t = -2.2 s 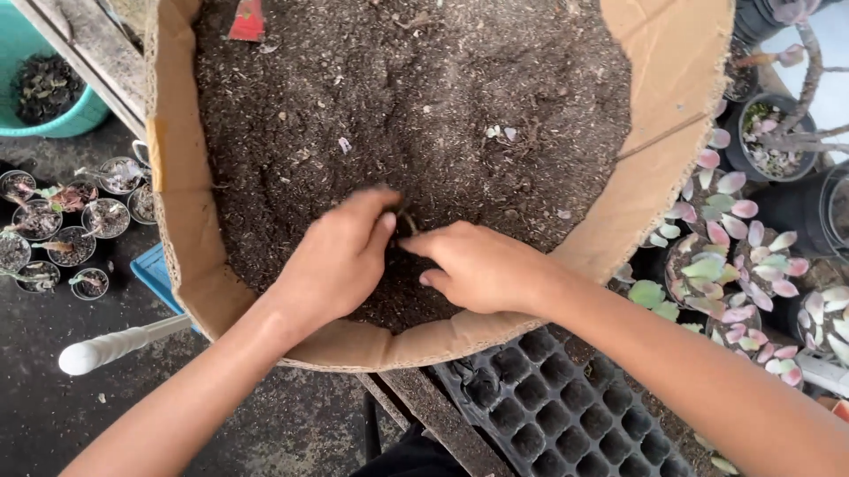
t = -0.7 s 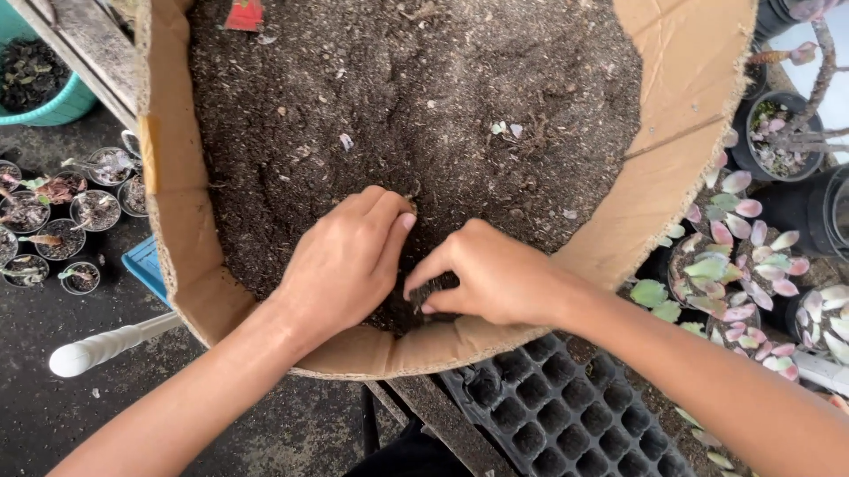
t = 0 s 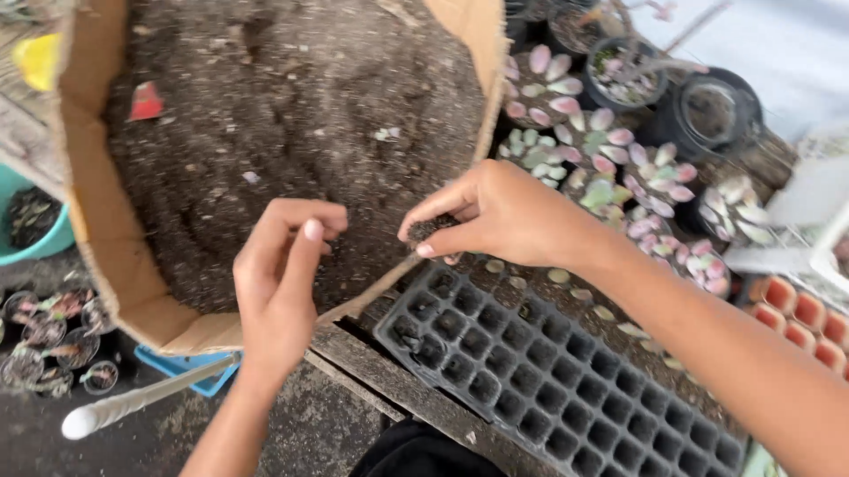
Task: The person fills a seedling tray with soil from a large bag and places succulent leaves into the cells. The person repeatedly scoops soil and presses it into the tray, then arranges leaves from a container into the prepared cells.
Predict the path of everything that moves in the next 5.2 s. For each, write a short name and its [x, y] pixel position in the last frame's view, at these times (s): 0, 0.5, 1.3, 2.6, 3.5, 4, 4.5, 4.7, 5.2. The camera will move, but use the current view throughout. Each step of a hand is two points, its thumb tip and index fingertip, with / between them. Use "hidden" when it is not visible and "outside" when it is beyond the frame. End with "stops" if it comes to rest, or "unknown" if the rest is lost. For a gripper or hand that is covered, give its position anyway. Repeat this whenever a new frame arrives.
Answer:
clump of dark soil: [432, 232] [591, 325] hidden hidden hidden hidden hidden hidden hidden
left hand: [309, 220]/[343, 216] [530, 317]/[549, 316] [517, 324]/[532, 317] [530, 341]/[532, 308] [525, 344]/[525, 309] [528, 349]/[531, 317] [533, 353]/[530, 318] [531, 352]/[526, 316] [538, 344]/[536, 306]
right hand: [411, 257]/[398, 220] [578, 340]/[568, 317] [544, 323]/[533, 305] [537, 345]/[537, 306] [534, 350]/[534, 311] [532, 353]/[543, 314] [530, 360]/[544, 315] [539, 362]/[548, 321] [536, 363]/[538, 324]

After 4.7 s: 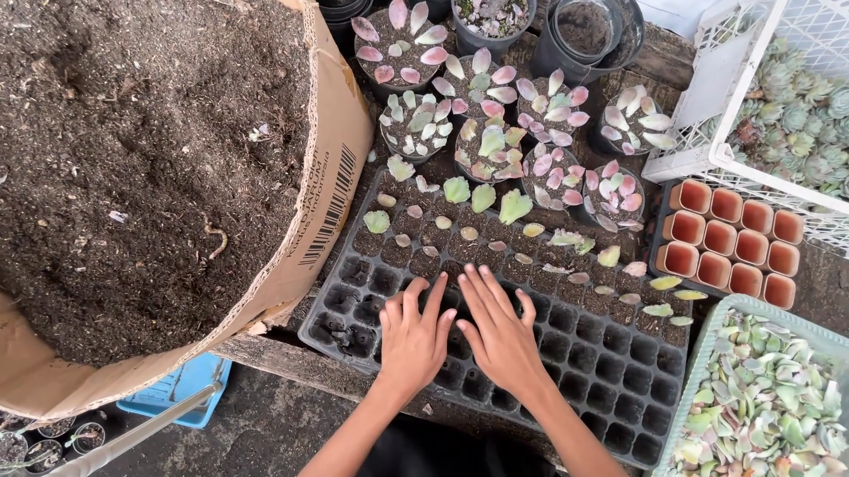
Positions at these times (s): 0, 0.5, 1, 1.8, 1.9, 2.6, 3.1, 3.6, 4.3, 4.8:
clump of dark soil: hidden hidden hidden hidden hidden hidden hidden [221, 265] [463, 255] [480, 272]
left hand: [450, 313]/[441, 278] [459, 302]/[452, 266] [452, 319]/[440, 279] [418, 336]/[419, 316] [380, 334]/[387, 328] [196, 283]/[207, 260] [187, 294]/[200, 249] [187, 292]/[198, 245] [346, 333]/[371, 313] [436, 302]/[441, 278]
right hand: [460, 320]/[462, 278] [461, 321]/[455, 283] [468, 317]/[457, 281] [440, 315]/[438, 279] [420, 301]/[412, 270] [220, 271]/[250, 271] [239, 288]/[254, 279] [220, 279]/[213, 274] [452, 268]/[441, 256] [473, 276]/[461, 265]

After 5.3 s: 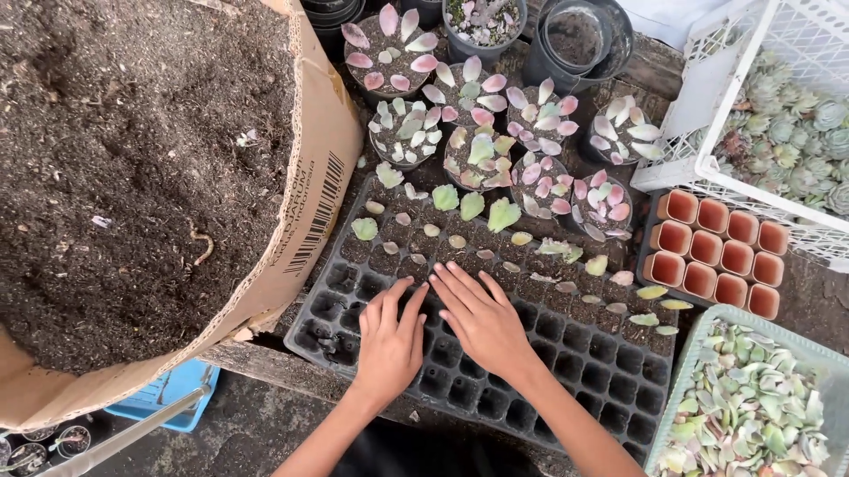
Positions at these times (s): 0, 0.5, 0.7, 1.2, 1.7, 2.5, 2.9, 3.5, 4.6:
left hand: [419, 316]/[422, 286] [424, 320]/[421, 285] [422, 319]/[420, 286] [425, 317]/[440, 283] [434, 314]/[438, 281] [426, 318]/[423, 275] [430, 325]/[428, 285] [431, 326]/[429, 286] [534, 408]/[534, 375]
right hand: [442, 314]/[433, 277] [442, 316]/[436, 280] [448, 319]/[434, 289] [460, 325]/[453, 294] [439, 320]/[441, 280] [438, 319]/[432, 280] [445, 327]/[442, 287] [443, 325]/[439, 284] [589, 434]/[548, 395]

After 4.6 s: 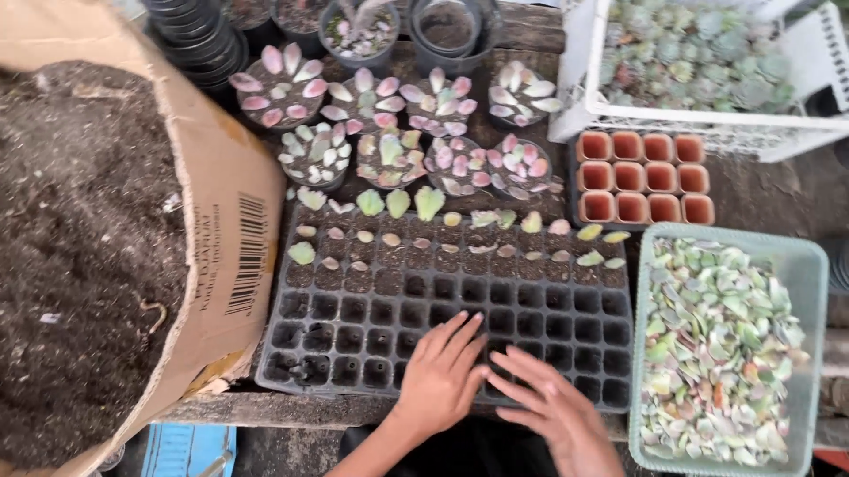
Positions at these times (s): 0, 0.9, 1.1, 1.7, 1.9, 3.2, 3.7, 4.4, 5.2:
small gray-green succulent leaf: hidden hidden hidden hidden hidden hidden [690, 361] [584, 354] [400, 264]
left hand: [488, 366]/[485, 336] [389, 302]/[385, 272] [391, 299]/[385, 265] [605, 418]/[616, 369] [613, 415]/[628, 377] [678, 359]/[677, 359] [701, 361]/[714, 350] [574, 356]/[577, 359] [382, 305]/[385, 282]
right hand: [543, 375]/[509, 352] [402, 309]/[404, 271] [401, 304]/[400, 268] [610, 383]/[574, 347] [692, 431]/[643, 392] [685, 376]/[690, 355] [710, 374]/[704, 366] [603, 366]/[594, 343] [399, 266]/[399, 261]

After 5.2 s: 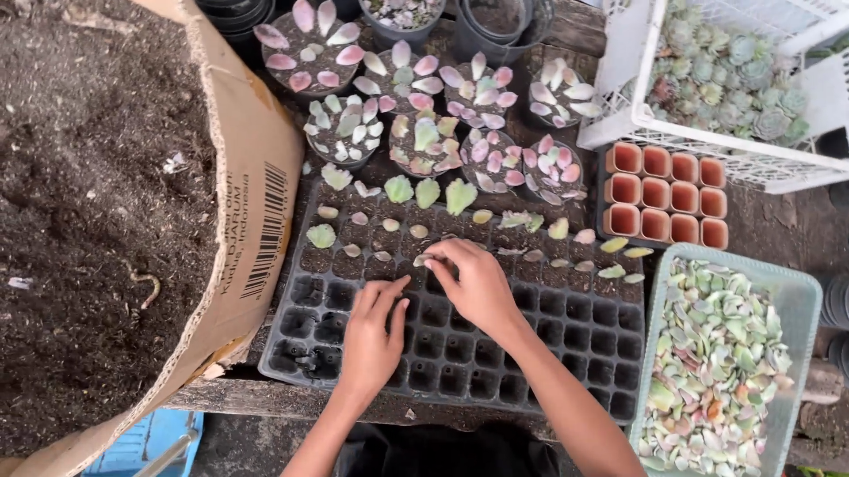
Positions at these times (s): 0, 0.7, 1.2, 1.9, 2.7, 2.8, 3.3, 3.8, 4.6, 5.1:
left hand: [404, 302]/[408, 278] [401, 298]/[405, 274] [402, 297]/[404, 275] [402, 300]/[405, 277] [314, 386]/[330, 365] [236, 392]/[262, 374] [114, 322]/[125, 289] [148, 356]/[147, 308] [142, 334]/[143, 309] [75, 334]/[107, 274]
right hand: [427, 263]/[425, 256] [419, 265]/[420, 260] [416, 263]/[419, 261] [419, 273]/[417, 247] [416, 362]/[385, 342] [358, 364]/[329, 350] [87, 337]/[122, 331] [174, 325]/[161, 306] [166, 322]/[160, 297] [163, 355]/[137, 336]

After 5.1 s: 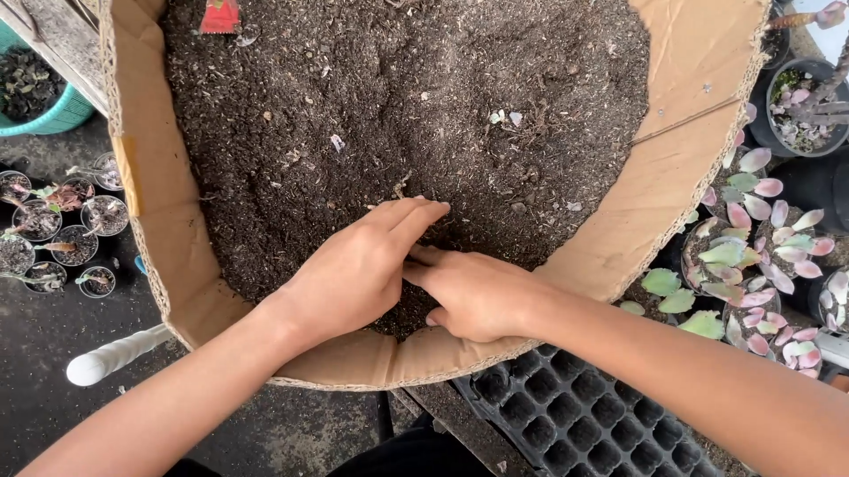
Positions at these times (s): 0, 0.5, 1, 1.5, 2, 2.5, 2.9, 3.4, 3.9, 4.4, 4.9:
clump of dark soil: hidden [434, 309] [481, 302] [738, 469] [653, 400] hidden hidden hidden hidden hidden hidden
left hand: [378, 246]/[439, 211] [404, 241]/[435, 242] [430, 225]/[454, 207] outside/[731, 442] [628, 432]/[643, 406] [637, 429]/[649, 401] [628, 428]/[640, 398] [627, 434]/[642, 406] [631, 437]/[644, 408] [625, 430]/[641, 400] [622, 429]/[639, 397]
right hand: [435, 320]/[402, 272] [449, 327]/[429, 308] [486, 335]/[455, 314] outside/[689, 468] [652, 415]/[636, 388] [651, 412]/[644, 377] [640, 447]/[658, 403] [637, 431]/[637, 397] [678, 462]/[675, 427] [629, 437]/[641, 399] [635, 437]/[643, 395]

